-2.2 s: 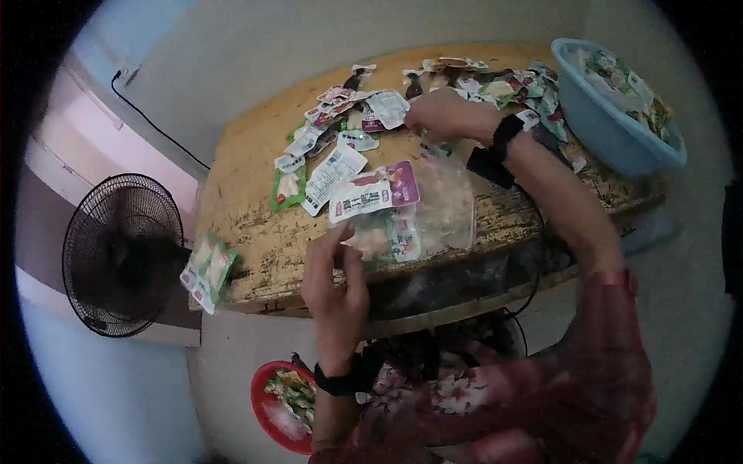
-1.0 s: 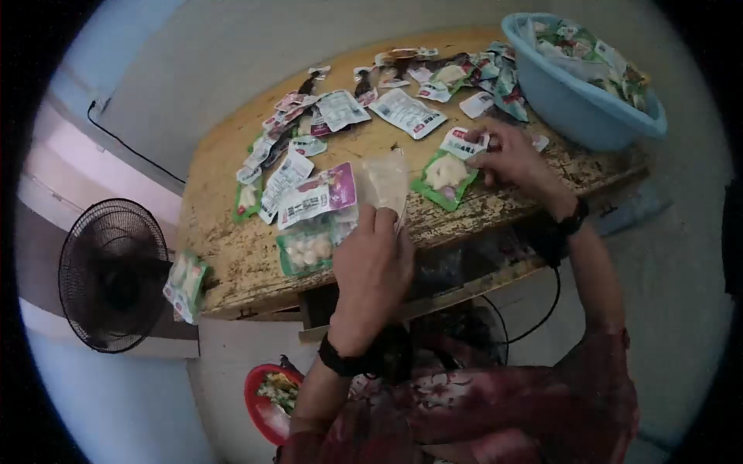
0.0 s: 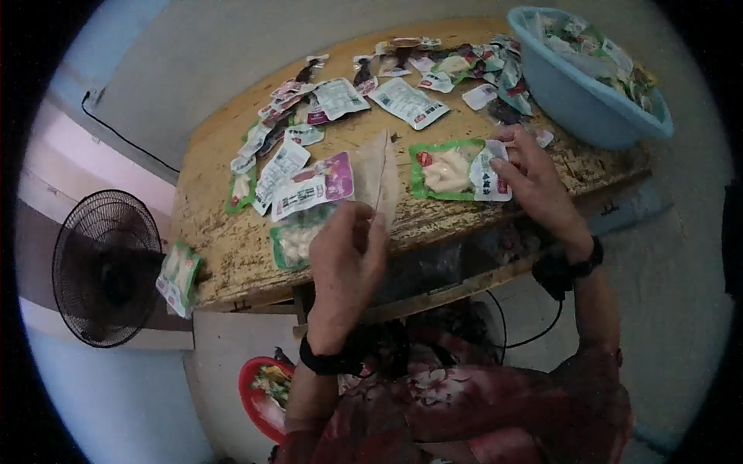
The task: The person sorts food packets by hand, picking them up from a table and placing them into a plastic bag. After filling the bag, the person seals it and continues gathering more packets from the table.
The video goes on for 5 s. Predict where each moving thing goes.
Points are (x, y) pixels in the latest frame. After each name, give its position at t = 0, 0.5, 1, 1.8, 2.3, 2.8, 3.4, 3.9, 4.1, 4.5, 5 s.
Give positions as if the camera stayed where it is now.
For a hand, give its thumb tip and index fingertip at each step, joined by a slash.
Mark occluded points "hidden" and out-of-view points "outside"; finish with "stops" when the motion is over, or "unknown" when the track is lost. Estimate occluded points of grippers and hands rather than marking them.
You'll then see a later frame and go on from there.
clear zip bag with purple and green packets: (337, 200) (326, 201) (325, 214) (328, 221) (328, 220) (327, 221) (340, 214) (351, 212) (359, 211) (343, 208) (244, 174)
green packet of pale food: (459, 171) (437, 190) (371, 209) (305, 246) (280, 256) (295, 246) (320, 233) (325, 241) (325, 241) (319, 235) (269, 203)
left hand: (377, 218)/(371, 220) (386, 220)/(374, 216) (404, 227)/(396, 226) (399, 237)/(388, 219) (406, 236)/(395, 217) (412, 235)/(404, 220) (328, 245)/(316, 220) (322, 241)/(312, 206) (331, 214)/(326, 151) (329, 215)/(329, 169) (244, 200)/(231, 198)
right hand: (495, 162)/(491, 140) (490, 180)/(485, 152) (439, 196)/(431, 170) (400, 217)/(391, 195) (378, 222)/(373, 214) (395, 219)/(378, 206) (365, 231)/(361, 210) (425, 191)/(427, 187) (437, 189)/(437, 185) (440, 190)/(439, 185) (319, 196)/(311, 151)

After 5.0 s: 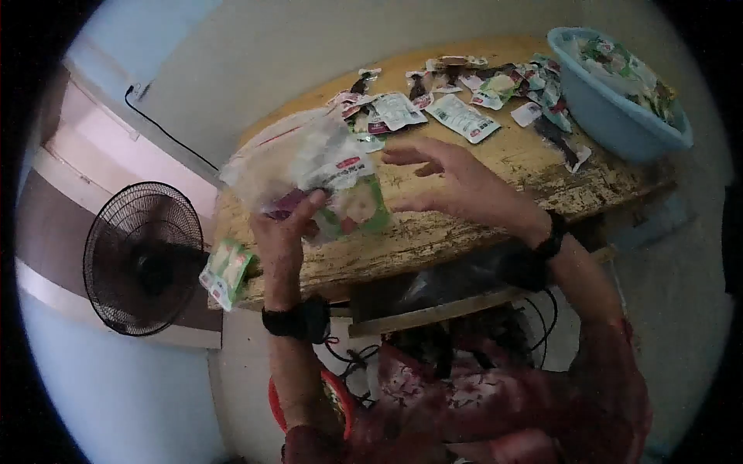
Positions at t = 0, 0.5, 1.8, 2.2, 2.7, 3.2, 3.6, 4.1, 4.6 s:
clear zip bag with purple and green packets: (311, 174) (295, 186) (327, 177) (299, 201) (288, 204) (282, 199) (290, 193) (303, 189) (317, 181)
green packet of pale food: (354, 197) (335, 205) hidden (318, 226) (300, 222) (293, 231) (306, 223) (311, 223) (345, 213)
left hand: (321, 196)/(305, 193) (326, 226)/(309, 199) (332, 242)/(319, 207) (288, 203)/(289, 185) (247, 184)/(256, 171) (231, 178)/(231, 167) (227, 176)/(223, 159) (282, 128)/(266, 104) (256, 163)/(245, 159)
right hand: (400, 195)/(390, 155) (342, 163)/(339, 163) (400, 187)/(392, 161) (367, 182)/(364, 162) (345, 109)/(343, 114) (336, 97)/(328, 89) (341, 93)/(342, 97) (346, 92)/(347, 92) (359, 85)/(359, 87)

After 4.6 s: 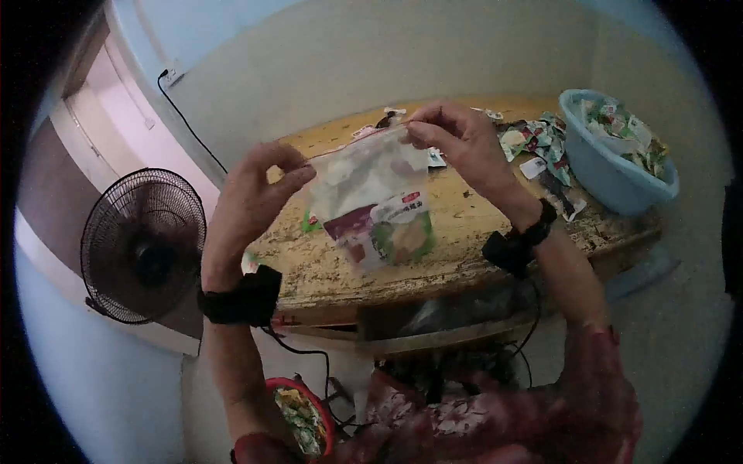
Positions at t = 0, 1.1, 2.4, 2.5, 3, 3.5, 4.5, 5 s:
clear zip bag with purple and green packets: (374, 200) (386, 229) (243, 213) (238, 215) (248, 232) stops
green packet of pale food: (403, 229) (414, 231) (236, 199) (229, 203) hidden hidden hidden hidden
clear zip bag with red strip: hidden hidden hidden hidden hidden hidden (424, 316) (417, 279)
left hand: (310, 174)/(297, 168) (338, 210)/(348, 197) (215, 211)/(225, 216) (214, 221)/(220, 225) (236, 238)/(218, 233) (398, 308)/(389, 293) (372, 309)/(385, 276) (377, 279)/(355, 245)
right hand: (415, 126)/(411, 128) (425, 190)/(418, 199) (450, 242)/(443, 240) (453, 241)/(444, 239) (452, 244)/(445, 241) (477, 253)/(469, 247) (454, 282)/(436, 257) (465, 200)/(463, 185)

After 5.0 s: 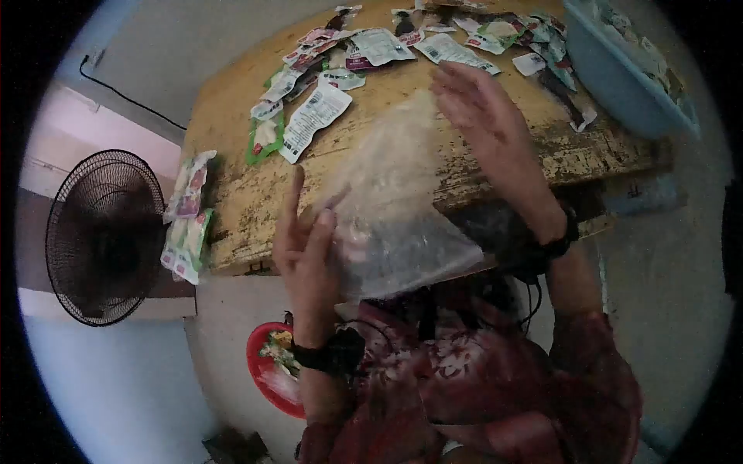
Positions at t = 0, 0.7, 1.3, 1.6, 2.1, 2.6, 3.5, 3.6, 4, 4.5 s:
clear zip bag with red strip: (389, 209) (457, 165) (409, 206) (356, 196) (362, 184) (356, 175) (328, 215) (319, 220) (309, 198) (327, 184)
purple and white snack packet: hidden hidden hidden hidden hidden hidden (431, 57) (445, 74) (481, 109) (490, 92)
left hand: (332, 217)/(300, 174) (359, 220)/(324, 180) (344, 227)/(327, 201) (311, 213)/(302, 207) (314, 210)/(319, 203) (322, 216)/(320, 200) (245, 247)/(237, 206) (240, 247)/(230, 204) (239, 242)/(229, 199) (262, 228)/(249, 187)
right hand: (448, 96)/(443, 76) (435, 166)/(444, 175) (362, 176)/(408, 198) (338, 137)/(382, 176) (281, 90)/(277, 78) (292, 69)/(277, 60) (449, 51)/(434, 44) (463, 63)/(450, 56) (488, 90)/(486, 90) (453, 34)/(454, 24)

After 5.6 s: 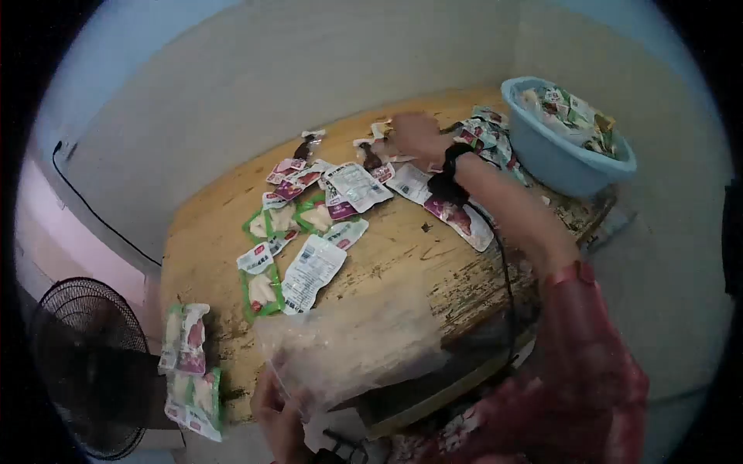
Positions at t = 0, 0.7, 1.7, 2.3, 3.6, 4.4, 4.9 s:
clear zip bag with red strip: (351, 346) (348, 341) (341, 339) (332, 331) (352, 335) (367, 333) (377, 316)
green packet of brownish food: hidden hidden hidden hidden (448, 181) (393, 176) (240, 327)
green packet with red logo: hidden hidden hidden hidden (392, 172) (353, 219) (353, 219)
left hand: (304, 396)/(275, 357) (306, 393)/(274, 355) (297, 389)/(272, 358) (281, 386)/(265, 364) (308, 392)/(279, 352) (312, 395)/(281, 353) (351, 385)/(298, 329)
right hand: (396, 141)/(400, 134) (415, 136)/(407, 121) (601, 124)/(599, 116) (622, 164)/(610, 144) (446, 175)/(450, 170) (400, 145)/(390, 134) (239, 321)/(223, 315)

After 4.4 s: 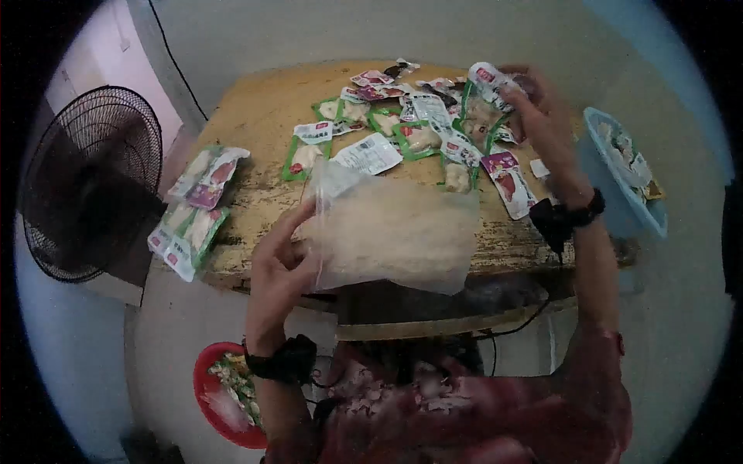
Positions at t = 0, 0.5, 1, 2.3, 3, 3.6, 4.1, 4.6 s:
clear zip bag with red strip: (392, 230) (419, 207) (369, 141) (399, 236) (389, 230) (378, 230) stops
green packet of brownish food: (483, 107) (342, 116) (369, 173) (367, 249) (379, 240) (406, 245) stops
green packet of pale chunks: (460, 162) (460, 162) (460, 162) (460, 162) (460, 162) (460, 162) (452, 174) (502, 188)
left hand: (319, 256)/(311, 205) (379, 241)/(354, 174) (360, 217)/(320, 110) (346, 191)/(330, 192) (346, 241)/(342, 214) (371, 258)/(373, 224) (368, 262)/(375, 226) (440, 288)/(427, 243)
right hand: (501, 84)/(495, 77) (380, 74)/(355, 75) (388, 208)/(376, 189) (416, 250)/(388, 239) (415, 260)/(386, 249) (479, 200)/(466, 183) (472, 163)/(463, 133) (526, 182)/(523, 161)

